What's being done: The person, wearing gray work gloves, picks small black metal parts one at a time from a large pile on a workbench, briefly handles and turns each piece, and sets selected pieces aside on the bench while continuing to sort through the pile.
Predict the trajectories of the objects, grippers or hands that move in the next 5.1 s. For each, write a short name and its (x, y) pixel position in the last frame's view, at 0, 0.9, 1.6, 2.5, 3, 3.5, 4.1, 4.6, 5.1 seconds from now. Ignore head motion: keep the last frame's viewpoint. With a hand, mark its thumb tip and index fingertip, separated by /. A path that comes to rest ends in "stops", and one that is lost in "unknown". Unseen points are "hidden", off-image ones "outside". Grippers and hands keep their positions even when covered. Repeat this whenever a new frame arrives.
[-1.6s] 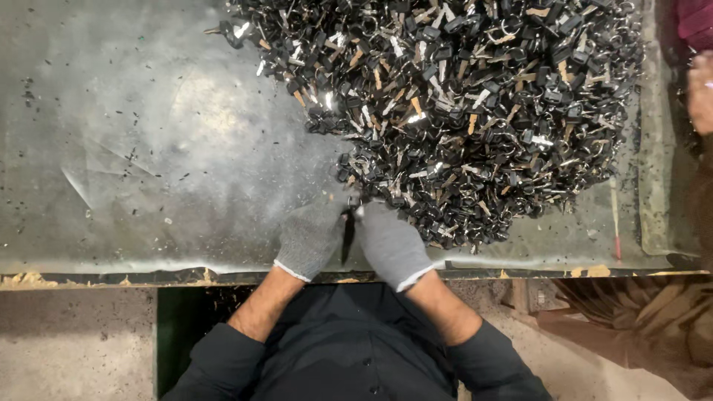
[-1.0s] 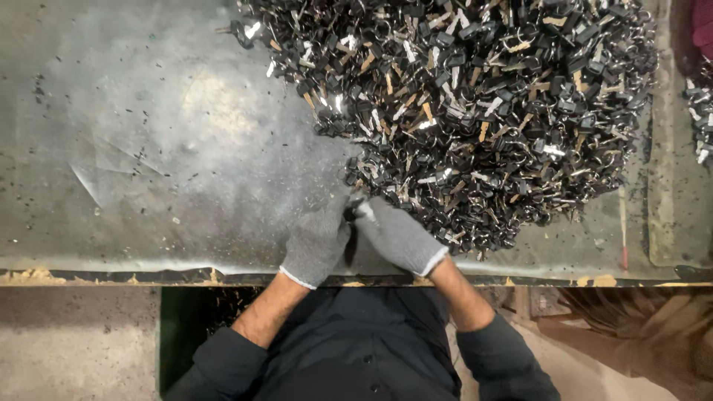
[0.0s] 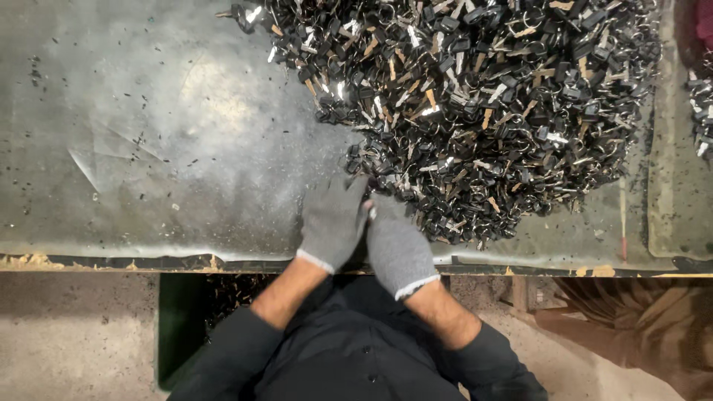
small metal trimming tool: (372, 213) (374, 210) (364, 210) (374, 206) (357, 210) (356, 203) (359, 195) (370, 192) (361, 215)
black-headed keys on a ring: (369, 189) (360, 201) (357, 200) hidden hidden hidden hidden hidden hidden
black-headed silver keys on a ring: (354, 159) (354, 159) (354, 159) (348, 190) (352, 194) (352, 188) (355, 181) (351, 187) (351, 215)
left hand: (365, 210)/(361, 189) (343, 215)/(345, 202) (345, 214)/(343, 207) (343, 211)/(339, 188) (341, 215)/(341, 196) (339, 207)/(346, 194) (345, 202)/(348, 182) (342, 209)/(341, 189) (343, 217)/(334, 217)
right hand: (378, 231)/(378, 215) (370, 224)/(382, 214) (366, 225)/(377, 217) (371, 214)/(382, 214) (366, 221)/(371, 204) (370, 220)/(373, 211) (362, 208)/(371, 197) (364, 202)/(376, 195) (372, 224)/(377, 212)

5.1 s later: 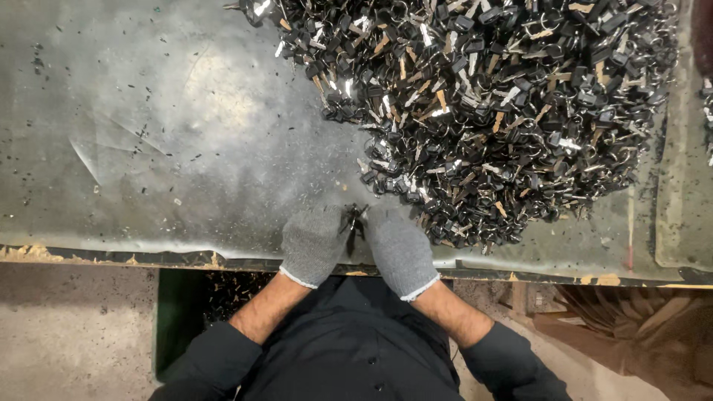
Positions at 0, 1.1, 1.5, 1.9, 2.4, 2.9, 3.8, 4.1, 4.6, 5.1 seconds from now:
black-headed silver keys on a ring: (354, 214) (334, 168) (332, 182) (355, 202) (356, 195) (356, 200) (359, 191) (359, 190) (354, 193) (355, 194)
left hand: (346, 216)/(337, 216) (340, 199)/(323, 184) (324, 198)/(317, 170) (341, 215)/(342, 182) (346, 214)/(348, 205) (344, 215)/(345, 208) (344, 216)/(349, 204) (346, 213)/(350, 198) (349, 209)/(350, 188) (342, 211)/(341, 199)
right hand: (375, 224)/(381, 212) (361, 241)/(363, 189) (357, 237)/(367, 196) (370, 227)/(376, 219) (372, 223)/(372, 207) (375, 228)/(377, 216) (379, 221)/(383, 210) (375, 215)/(384, 209) (372, 219)/(383, 219) (367, 221)/(382, 204)

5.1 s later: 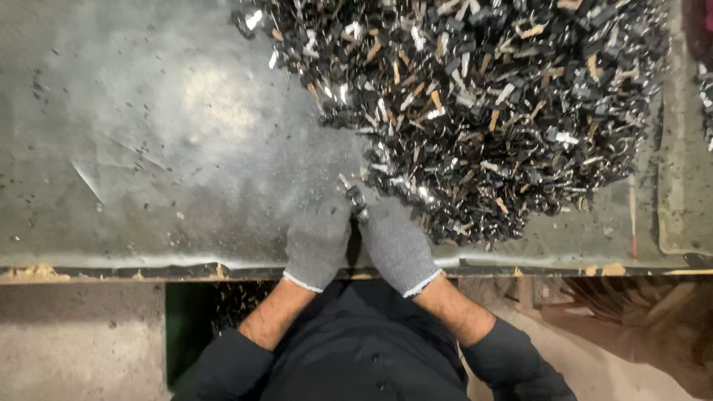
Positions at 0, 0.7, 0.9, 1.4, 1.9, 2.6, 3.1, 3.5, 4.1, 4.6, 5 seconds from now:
small metal trimming tool: (363, 214) (364, 220) (364, 215) (367, 217) (370, 228) (370, 218) (366, 217) (376, 225) (370, 220) stops
left hand: (344, 215)/(342, 203) (346, 228)/(342, 223) (346, 226)/(348, 213) (344, 227)/(340, 224) (308, 234)/(302, 235) (346, 222)/(349, 206) (350, 219)/(348, 198) (350, 218)/(350, 200) (348, 228)/(354, 213) (352, 225)/(359, 213) (349, 222)/(353, 206)
right hand: (369, 224)/(383, 206) (364, 230)/(371, 211) (367, 229)/(379, 218) (368, 234)/(386, 213) (362, 238)/(371, 202) (359, 232)/(364, 212) (379, 230)/(382, 222) (375, 242)/(385, 211) (376, 223)/(387, 205) (374, 237)/(378, 230) (372, 231)/(388, 225)

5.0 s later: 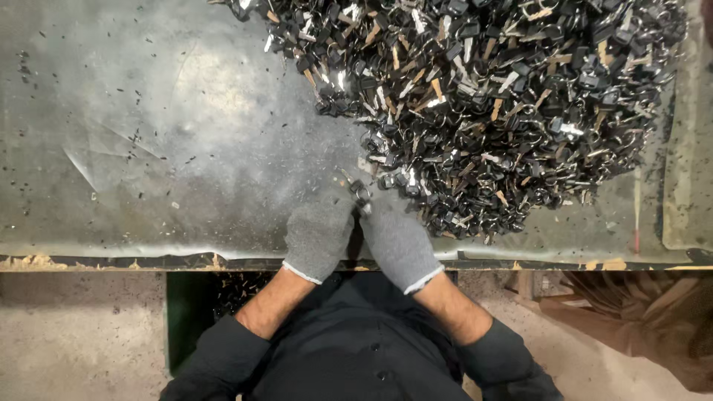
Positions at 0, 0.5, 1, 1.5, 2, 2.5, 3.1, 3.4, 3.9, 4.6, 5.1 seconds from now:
small metal trimming tool: (367, 208) (362, 219) (358, 230) (368, 211) hidden hidden (367, 216) (368, 214) (368, 210) (362, 226) hidden
left hand: (347, 213)/(351, 196) (347, 219)/(360, 198) (341, 193)/(342, 163) (344, 213)/(347, 190) (347, 212)/(351, 200) (342, 207)/(356, 191) (344, 214)/(342, 206) (345, 214)/(339, 208) (351, 219)/(343, 218) (300, 224)/(280, 227) (375, 203)/(379, 194)
right hand: (370, 221)/(387, 216) (372, 225)/(382, 212) (358, 240)/(368, 227) (369, 225)/(383, 207) (379, 215)/(393, 208) (369, 218)/(379, 208) (375, 229)/(386, 221) (379, 222)/(383, 211) (370, 220)/(375, 183) (362, 233)/(374, 221) (377, 245)/(377, 217)

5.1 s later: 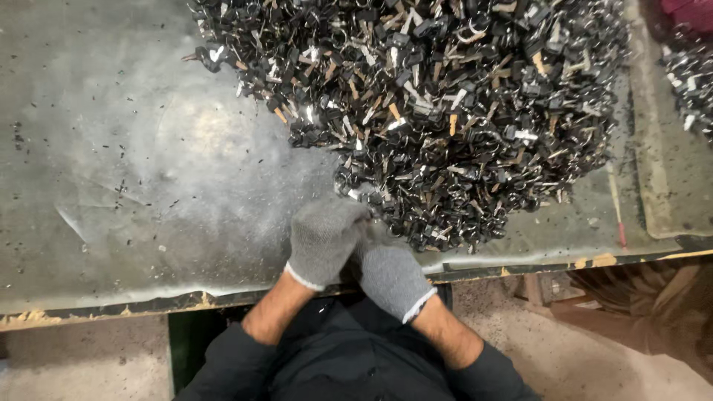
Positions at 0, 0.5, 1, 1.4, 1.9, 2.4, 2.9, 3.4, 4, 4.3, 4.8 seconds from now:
small metal trimming tool: hidden hidden hidden (374, 220) (350, 240) (354, 234) (348, 237) (350, 240) (354, 231) stops
black-headed keys on a ring: (363, 221) (360, 233) (360, 230) (340, 222) (340, 223) (345, 224) stops
left hand: (358, 225)/(361, 215) (353, 238)/(352, 229) (348, 230)/(357, 221) (329, 232)/(332, 194) (330, 236)/(322, 203) (331, 239)/(336, 220) (332, 241)/(337, 218) (332, 232)/(336, 216) (334, 239)/(338, 223) stops
right hand: (370, 265)/(367, 238) (366, 264)/(365, 255) (359, 271)/(368, 259) (365, 232)/(381, 226) (354, 247)/(365, 231) (356, 251)/(369, 240) (363, 260)/(366, 245) (363, 242)/(372, 213) (363, 232)/(371, 226) (363, 241)/(361, 213) (353, 239)/(360, 210)

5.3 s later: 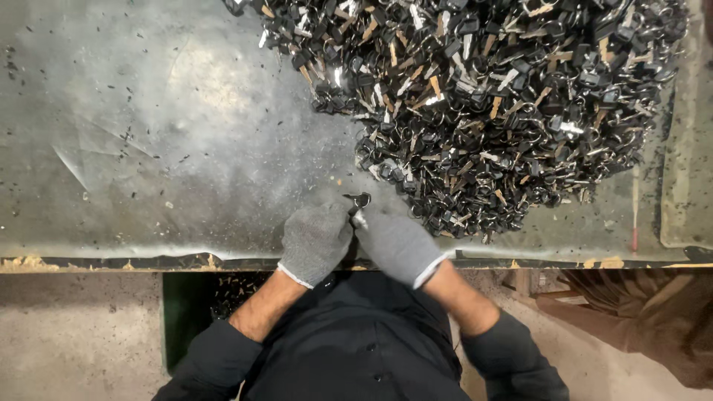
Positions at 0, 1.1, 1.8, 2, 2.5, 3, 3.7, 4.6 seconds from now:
small metal trimming tool: (360, 219) (364, 210) (358, 203) (361, 207) (369, 217) (363, 211) (363, 222) (357, 201)
black-headed keys on a ring: hidden (362, 172) (362, 172) (362, 172) (362, 172) (362, 172) (361, 171) (357, 190)
left hand: (344, 221)/(342, 219) (348, 208)/(344, 195) (344, 214)/(347, 204) (341, 208)/(345, 187) (341, 217)/(341, 203) (346, 222)/(341, 211) (353, 170)/(368, 149) (343, 207)/(348, 187)
right hand: (360, 235)/(371, 227) (365, 223)/(374, 216) (367, 224)/(369, 211) (371, 220)/(374, 202) (372, 227)/(386, 200) (374, 216)/(384, 209) (352, 232)/(366, 185) (366, 218)/(366, 205)

